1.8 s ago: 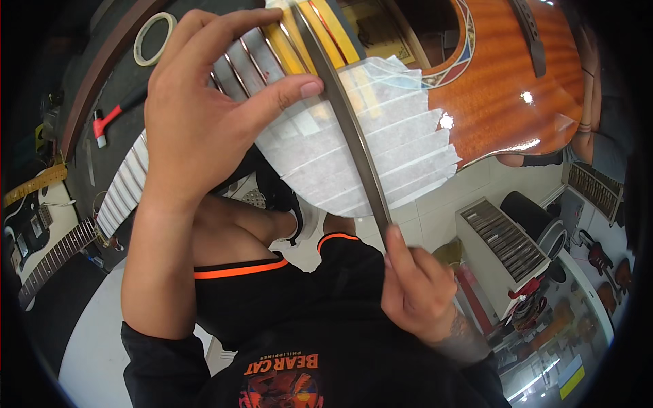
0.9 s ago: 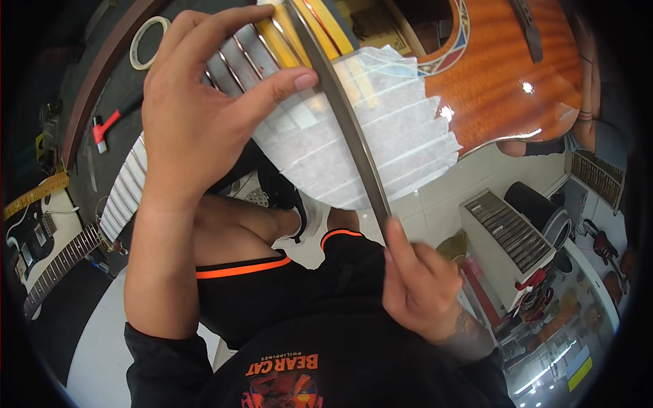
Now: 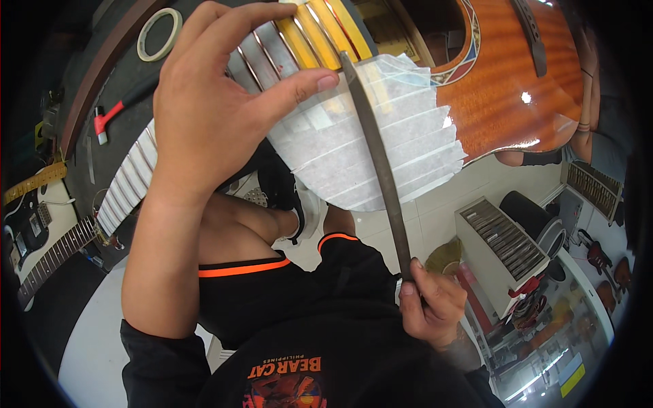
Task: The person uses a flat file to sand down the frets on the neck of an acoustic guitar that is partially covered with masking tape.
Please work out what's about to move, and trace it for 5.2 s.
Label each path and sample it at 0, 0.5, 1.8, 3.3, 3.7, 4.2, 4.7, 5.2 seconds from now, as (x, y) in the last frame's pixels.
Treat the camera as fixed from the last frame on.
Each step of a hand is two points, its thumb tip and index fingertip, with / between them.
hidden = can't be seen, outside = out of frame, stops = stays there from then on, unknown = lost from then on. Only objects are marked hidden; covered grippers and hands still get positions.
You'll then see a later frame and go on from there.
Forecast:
long flat metal file: (383, 165) (360, 100) (346, 90) (354, 92) (359, 106) (404, 165) (389, 116) (381, 93)
left hand: (316, 83)/(295, 14) (314, 83)/(293, 14) (308, 81)/(289, 12) (313, 84)/(294, 13) (313, 84)/(293, 14) (319, 79)/(297, 12) (327, 79)/(303, 12) (328, 77)/(299, 13)
right hand: (405, 282)/(410, 256) (389, 234)/(387, 196) (389, 226)/(383, 181) (392, 240)/(390, 201) (398, 238)/(396, 198) (426, 279)/(428, 260) (414, 242)/(409, 214) (415, 229)/(410, 195)

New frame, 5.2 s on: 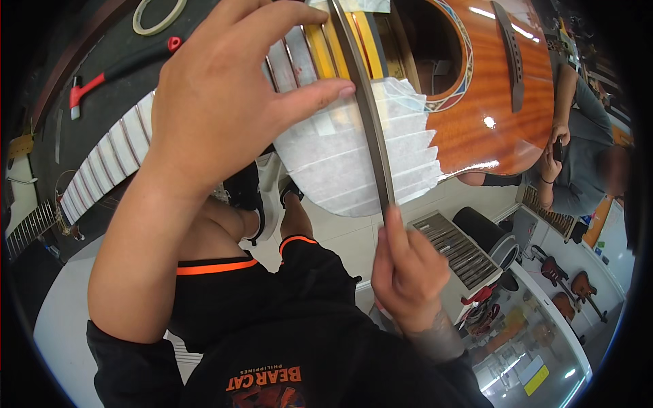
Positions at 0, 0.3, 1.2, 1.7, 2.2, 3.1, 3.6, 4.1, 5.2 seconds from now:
long flat metal file: (368, 107) (382, 160) (379, 140) (366, 93) (397, 152) (407, 149) (379, 76) (419, 163) (343, 121)
left hand: (332, 87)/(321, 21) (335, 87)/(325, 20) (333, 90)/(328, 21) (331, 93)/(323, 23) (329, 92)/(315, 19) (333, 92)/(298, 27) (339, 98)/(302, 27) (343, 102)/(305, 29) (307, 107)/(289, 25)
right hand: (385, 236)/(386, 204) (387, 258)/(391, 237) (384, 250)/(388, 222) (378, 219)/(382, 175) (395, 272)/(400, 251) (396, 260)/(396, 238) (391, 208)/(391, 171) (407, 277)/(417, 250) (380, 246)/(384, 209)

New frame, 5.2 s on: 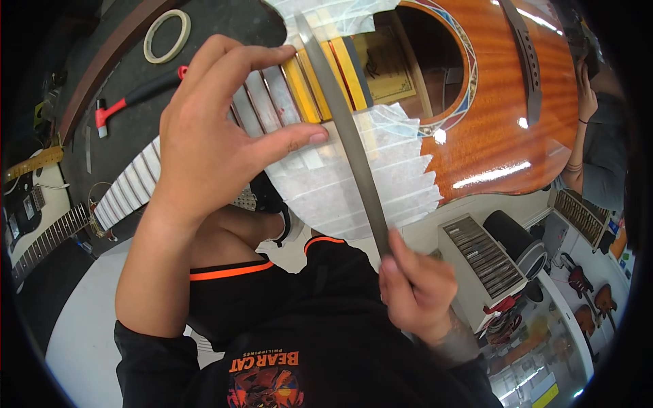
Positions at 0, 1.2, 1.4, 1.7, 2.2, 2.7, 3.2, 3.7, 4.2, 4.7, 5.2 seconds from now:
long flat metal file: (352, 141) (407, 196) (392, 182) (397, 180) (399, 133) (411, 160) (420, 178) (422, 167) (415, 137) (402, 119) (425, 169)
left hand: (309, 135)/(283, 55) (328, 123)/(301, 42) (338, 104)/(310, 33) (343, 100)/(318, 39) (345, 106)/(315, 54) (347, 108)/(318, 55) (352, 106)/(325, 54) (356, 114)/(325, 57) (349, 110)/(320, 54) (346, 110)/(315, 53) (353, 114)/(318, 52)
right hand: (385, 263)/(387, 230) (412, 284)/(422, 271) (405, 278)/(410, 265) (403, 280)/(407, 265) (406, 252)/(407, 228) (406, 270)/(408, 249) (408, 272)/(412, 254) (415, 268)/(416, 251) (414, 251)/(414, 227) (408, 226)/(410, 197) (417, 277)/(428, 263)

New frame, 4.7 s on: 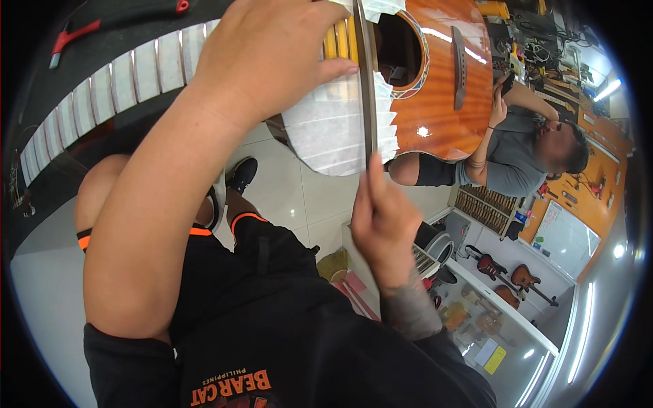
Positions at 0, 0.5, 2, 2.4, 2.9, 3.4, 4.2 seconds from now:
long flat metal file: (367, 87) (378, 128) (356, 121) (354, 122) (353, 111) (359, 91) (383, 117)
left hand: (341, 66)/(327, 21) (341, 72)/(324, 22) (337, 72)/(336, 19) (337, 70)/(340, 16) (334, 71)/(339, 19) (336, 71)/(342, 17) (327, 66)/(335, 15)
right hand: (362, 178)/(371, 146) (371, 227)/(385, 206) (357, 220)/(366, 192) (355, 220)/(364, 193) (349, 217)/(362, 184) (353, 194)/(365, 163) (368, 210)/(385, 182)

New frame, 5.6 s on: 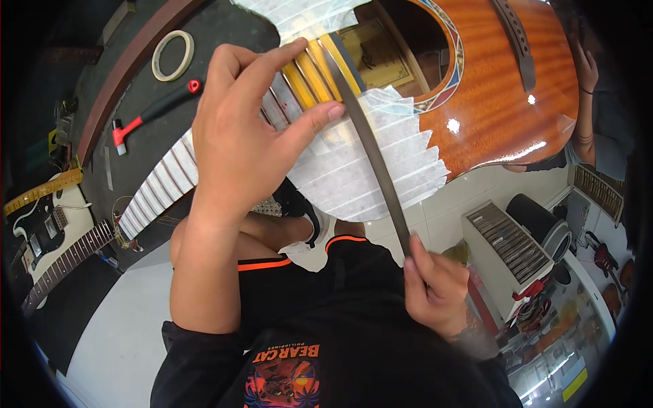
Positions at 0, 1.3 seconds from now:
long flat metal file: (373, 151) (430, 272)
left hand: (330, 112)/(300, 47) (300, 78)/(273, 37)
right hand: (404, 257)/(406, 226) (430, 323)/(440, 291)

